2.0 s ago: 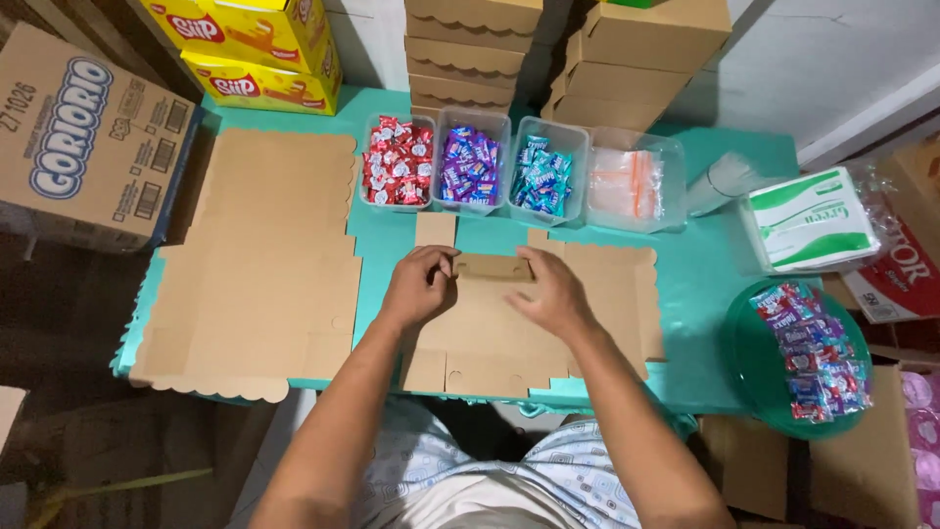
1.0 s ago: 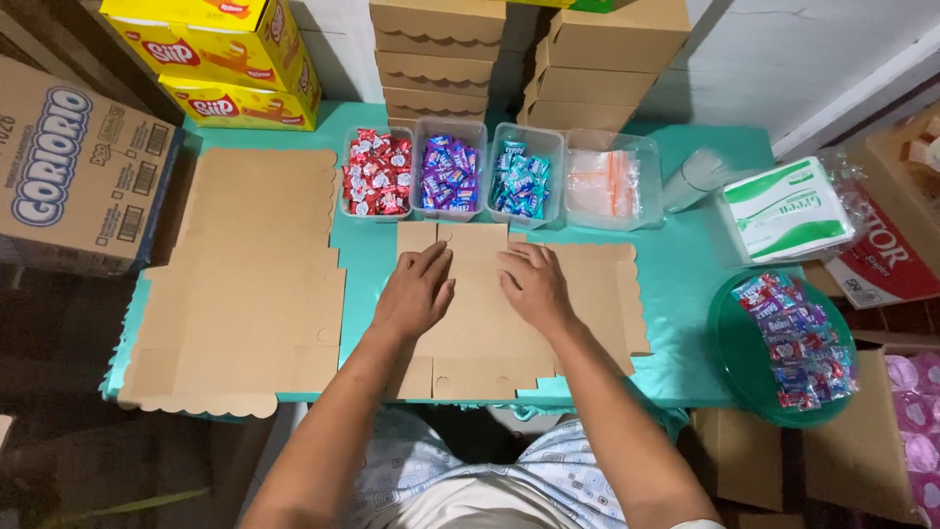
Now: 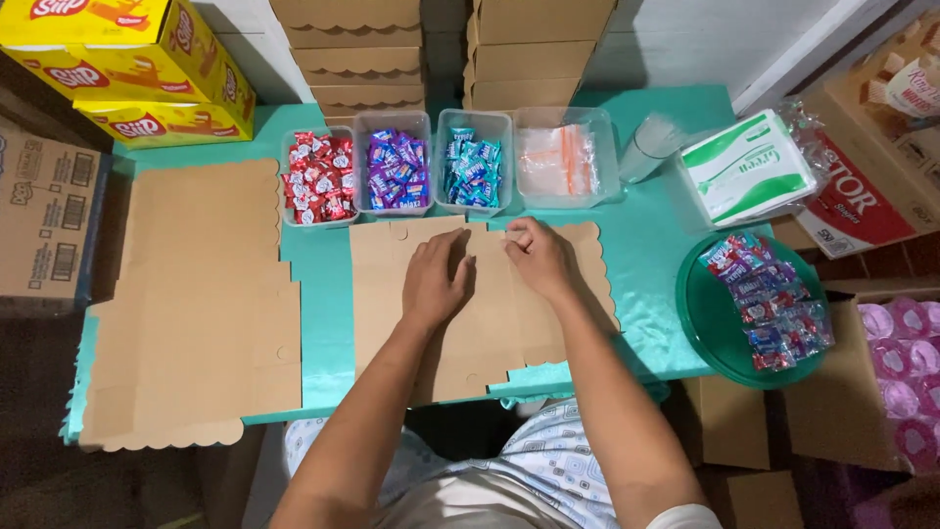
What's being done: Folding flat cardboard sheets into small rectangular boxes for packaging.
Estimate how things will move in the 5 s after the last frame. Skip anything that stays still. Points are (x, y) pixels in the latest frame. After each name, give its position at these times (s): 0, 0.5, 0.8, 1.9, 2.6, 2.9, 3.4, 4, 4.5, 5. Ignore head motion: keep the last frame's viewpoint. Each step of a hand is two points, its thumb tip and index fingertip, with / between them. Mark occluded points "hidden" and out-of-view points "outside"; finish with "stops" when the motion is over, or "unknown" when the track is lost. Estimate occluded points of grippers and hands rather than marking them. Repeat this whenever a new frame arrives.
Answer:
left hand: (469, 259)/(463, 230) (477, 263)/(470, 239) (481, 271)/(482, 265) (466, 270)/(467, 261) (470, 269)/(479, 247) (471, 268)/(479, 248) (511, 262)/(510, 246) (522, 245)/(519, 233) (523, 264)/(530, 258) (512, 270)/(519, 261)
right hand: (507, 248)/(510, 232) (513, 256)/(509, 249) (517, 263)/(509, 255) (474, 264)/(475, 266) (500, 266)/(500, 240) (499, 263)/(500, 241) (581, 246)/(585, 236) (589, 245)/(578, 222) (581, 252)/(578, 245) (580, 253)/(576, 258)

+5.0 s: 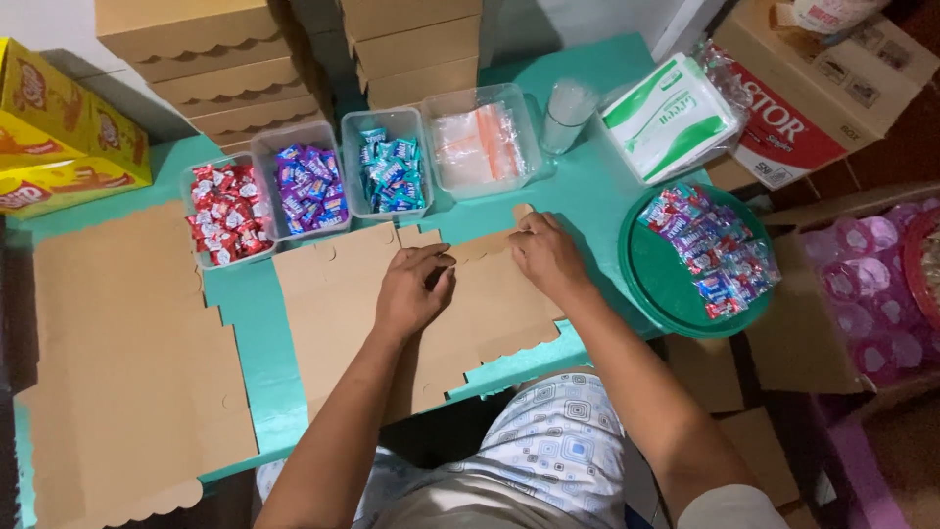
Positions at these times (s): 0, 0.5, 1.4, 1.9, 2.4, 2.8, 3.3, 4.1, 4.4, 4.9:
left hand: (450, 274)/(456, 264) (450, 274)/(451, 259) (454, 279)/(451, 250) (490, 262)/(487, 241) (517, 245)/(510, 218) (522, 246)/(528, 235) (516, 245)/(520, 239) (495, 320)/(498, 305) (527, 283)/(533, 257) (528, 261)/(522, 231)
right hand: (519, 243)/(515, 249) (461, 258)/(466, 272) (512, 254)/(508, 232) (545, 221)/(540, 206) (538, 224)/(530, 206) (540, 232)/(531, 229) (529, 233)/(526, 234) (551, 300)/(572, 280) (551, 318)/(578, 316) (552, 326)/(561, 323)

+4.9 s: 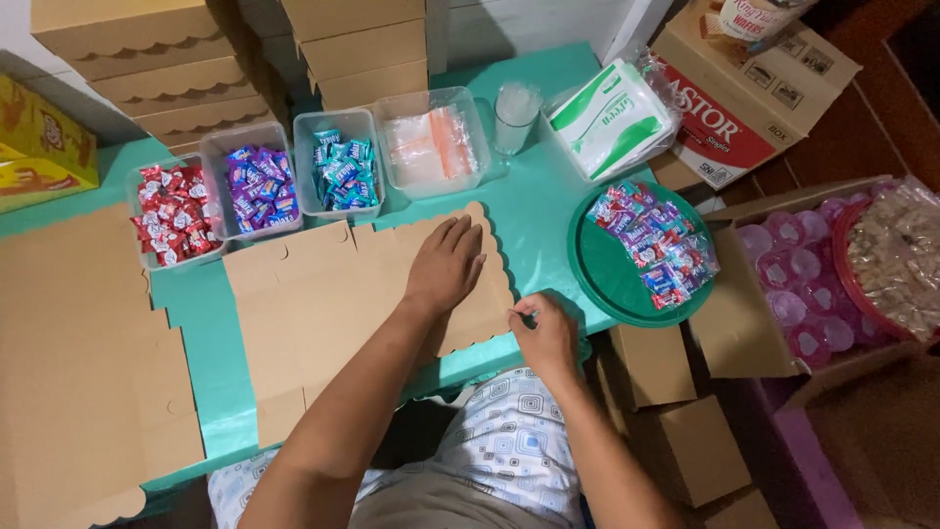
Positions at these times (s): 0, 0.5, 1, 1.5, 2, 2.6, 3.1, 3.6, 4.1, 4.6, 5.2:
scalloped brown cardboard box blank: (373, 309) (368, 307) (370, 302) (372, 300) (375, 304) (382, 312) (364, 313) (345, 317) (351, 316) stops
left hand: (484, 255)/(478, 226) (473, 275)/(464, 234) (472, 284)/(458, 239) (464, 283)/(452, 241) (442, 273)/(450, 249) (351, 338)/(358, 325) (336, 332)/(346, 311) (325, 324)/(292, 284) (342, 327)/(323, 297) stops
right hand: (509, 317)/(518, 314) (475, 327)/(478, 311) (495, 336)/(489, 321) (471, 253)/(462, 235) (465, 276)/(475, 238) (505, 300)/(512, 293) (436, 319)/(451, 285) (365, 372)/(369, 348) (402, 371)/(395, 361) (390, 294)/(380, 286) (385, 275)/(375, 252)

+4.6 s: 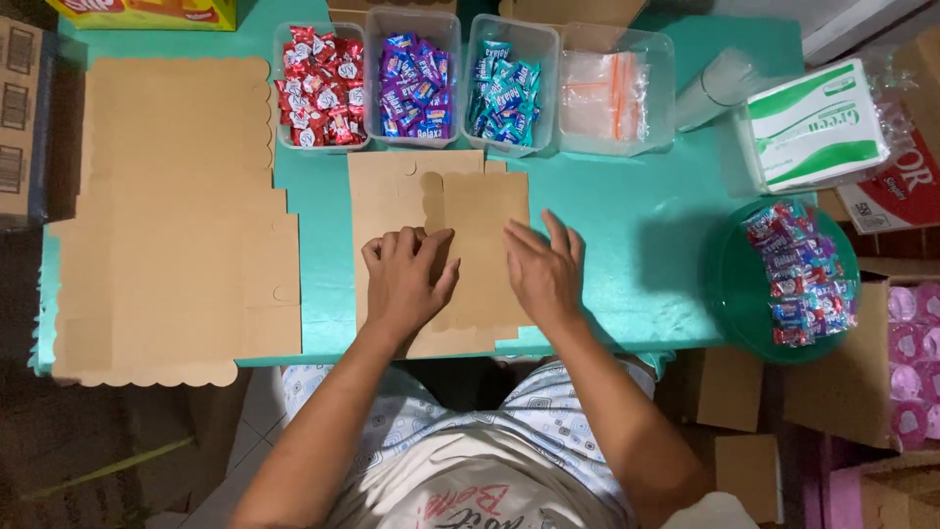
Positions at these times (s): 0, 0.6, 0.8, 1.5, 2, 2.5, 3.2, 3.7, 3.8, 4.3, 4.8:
scalloped brown cardboard box blank: (467, 253) (466, 253) (467, 254) (481, 268) (502, 256) (501, 261) (471, 246) (471, 254) (470, 257) (490, 258) (487, 255)
left hand: (456, 264)/(447, 234) (455, 261)/(449, 233) (456, 263)/(450, 235) (499, 263)/(501, 214) (586, 301)/(589, 276) (559, 301)/(564, 279) (355, 273)/(337, 255) (374, 281)/(353, 254) (391, 285)/(374, 253) (402, 276)/(405, 255) (402, 283)/(400, 253)
right hand: (511, 246)/(502, 233) (506, 222)/(501, 195) (510, 274)/(504, 249) (495, 340)/(530, 275) (630, 299)/(649, 272) (631, 296)/(649, 270) (396, 285)/(390, 256) (403, 279)/(401, 257) (413, 275)/(408, 251) (428, 290)/(428, 275) (424, 285)/(415, 273)

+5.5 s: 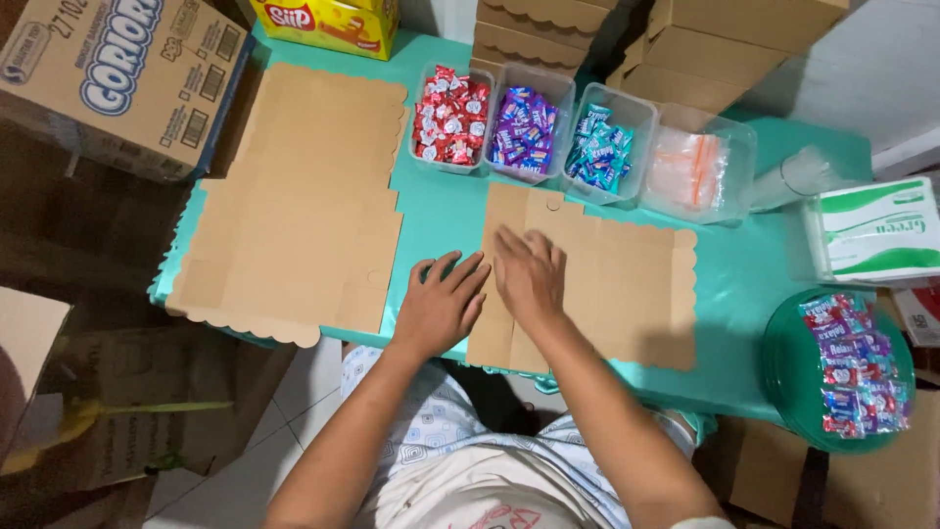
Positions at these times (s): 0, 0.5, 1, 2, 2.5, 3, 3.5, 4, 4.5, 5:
scalloped brown cardboard box blank: (566, 287) (562, 291) (541, 297) (546, 293) (549, 294) (544, 285) (544, 289) (543, 295) stops
left hand: (484, 293)/(486, 270) (513, 306)/(483, 267) (427, 301)/(438, 283) (515, 310)/(522, 286) (507, 302)/(512, 288) (493, 289)/(495, 267) (494, 289)/(495, 267) (485, 285)/(495, 268) (487, 290)/(500, 272) (473, 296)/(485, 278)
right hand: (499, 255)/(495, 239) (560, 307)/(556, 293) (547, 318)/(541, 294) (596, 298)/(623, 265) (561, 322)/(562, 314) (507, 314)/(498, 300) (511, 234)/(508, 220) (505, 346)/(497, 335) (596, 313)/(620, 290) (608, 288)/(578, 267)

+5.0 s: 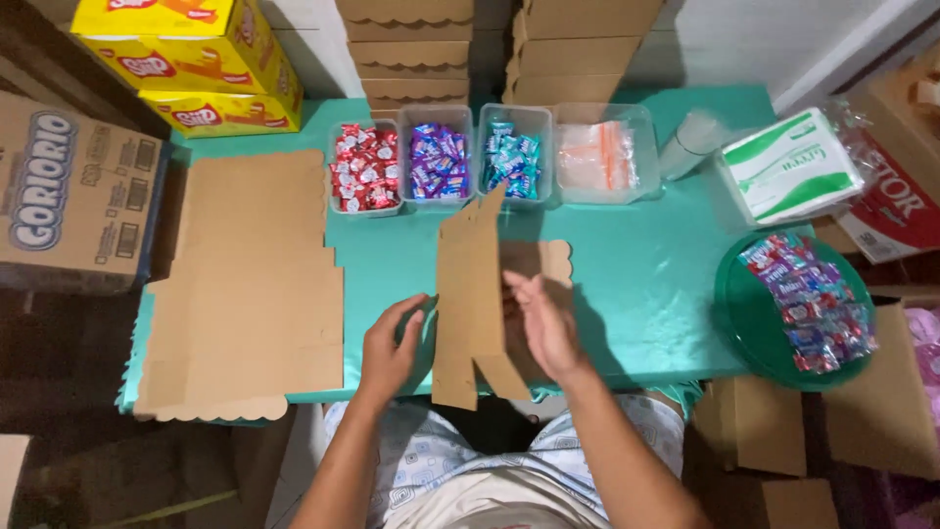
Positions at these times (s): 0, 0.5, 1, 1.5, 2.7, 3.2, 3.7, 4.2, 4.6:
scalloped brown cardboard box blank: (477, 301) (442, 301) (444, 304) (457, 307) (476, 305) (505, 292) (438, 290) (469, 280) (482, 286)
left hand: (417, 317)/(425, 297) (342, 322)/(320, 286) (294, 310)/(304, 275) (417, 268)/(426, 248) (583, 230)/(583, 229) (497, 158)/(503, 148) (324, 224)/(324, 213) (333, 282)/(338, 277) (322, 273)/(316, 265)
right hand: (529, 277)/(501, 265) (418, 331)/(414, 306) (440, 329)/(431, 316) (569, 311)/(589, 303) (596, 355)/(604, 350) (630, 237)/(629, 228) (454, 150)/(457, 145) (395, 168)/(385, 155) (417, 198)/(409, 167)

